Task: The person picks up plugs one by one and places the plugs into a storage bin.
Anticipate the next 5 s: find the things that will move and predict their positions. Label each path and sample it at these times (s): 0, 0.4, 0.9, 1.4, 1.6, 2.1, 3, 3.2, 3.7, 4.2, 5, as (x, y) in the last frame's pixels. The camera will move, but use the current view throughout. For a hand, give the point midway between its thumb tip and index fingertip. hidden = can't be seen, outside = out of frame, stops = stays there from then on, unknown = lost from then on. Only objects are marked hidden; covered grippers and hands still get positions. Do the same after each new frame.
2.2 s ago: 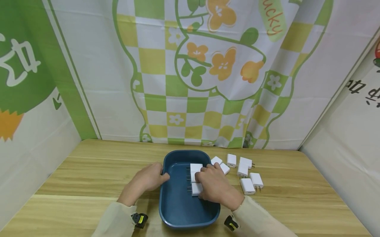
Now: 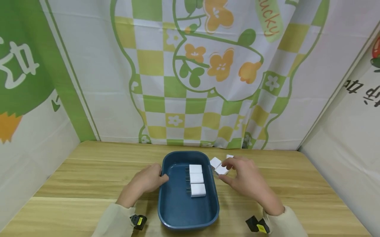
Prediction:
white charger plug: (247, 187) (247, 187) (247, 187) (246, 187) (247, 187) (245, 188) (242, 188) (242, 187) (241, 178) (240, 173) (231, 172)
right hand: (215, 171) (228, 167) (236, 176) (238, 183) (238, 183) (238, 186) (236, 187) (236, 186) (235, 178) (232, 172) (222, 171)

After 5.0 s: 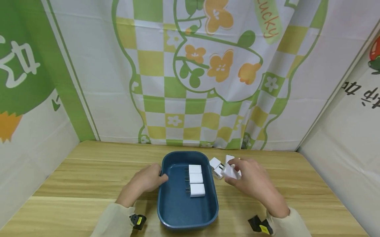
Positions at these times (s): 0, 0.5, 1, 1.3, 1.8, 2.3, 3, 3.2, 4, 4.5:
white charger plug: (230, 172) (222, 176) (209, 183) (203, 187) (199, 193) (198, 195) (198, 198) (198, 201) (198, 205) (197, 201)
right hand: (221, 171) (212, 175) (201, 182) (195, 186) (191, 192) (190, 195) (192, 199) (192, 201) (192, 204) (192, 199)

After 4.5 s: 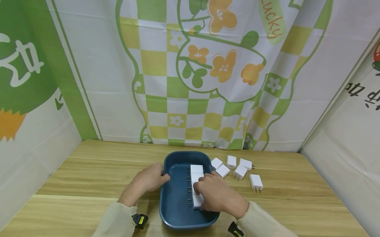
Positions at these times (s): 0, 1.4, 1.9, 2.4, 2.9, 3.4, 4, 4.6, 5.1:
white charger plug: (240, 172) (240, 172) (240, 172) (240, 172) (240, 172) (241, 174) (241, 177) (241, 181) (242, 184)
right hand: (194, 199) (197, 191) (205, 184) (223, 171) (232, 170) (234, 172) (234, 175) (234, 181) (233, 184)

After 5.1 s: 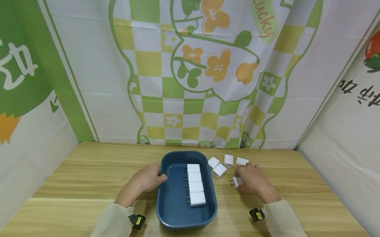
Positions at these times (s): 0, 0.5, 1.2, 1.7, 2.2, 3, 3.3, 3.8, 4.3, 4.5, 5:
white charger plug: (237, 182) (236, 178) (226, 172) (207, 183) (198, 197) (200, 207) (200, 208) (200, 211) stops
right hand: (230, 182) (228, 178) (218, 172) (199, 183) (190, 196) (192, 207) (192, 209) (192, 212) stops

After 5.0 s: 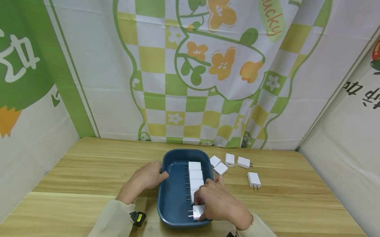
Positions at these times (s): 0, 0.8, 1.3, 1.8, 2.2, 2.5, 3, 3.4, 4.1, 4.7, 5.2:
right hand: (193, 213) (194, 211) (194, 210) (194, 208) (192, 201) (197, 191) (209, 178) (219, 173) (233, 173) (241, 174) (243, 176)

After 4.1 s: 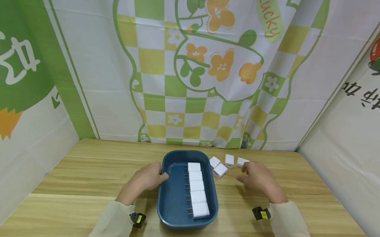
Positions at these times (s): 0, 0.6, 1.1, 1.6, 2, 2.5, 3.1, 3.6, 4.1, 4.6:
white charger plug: (253, 179) (253, 179) (252, 178) (251, 178) (250, 178) (247, 178) (241, 175) (232, 172) (213, 165) (197, 162)
right hand: (233, 173) (240, 175) (243, 177) (243, 178) (242, 179) (241, 177) (235, 175) (225, 172) (207, 165) (190, 161)

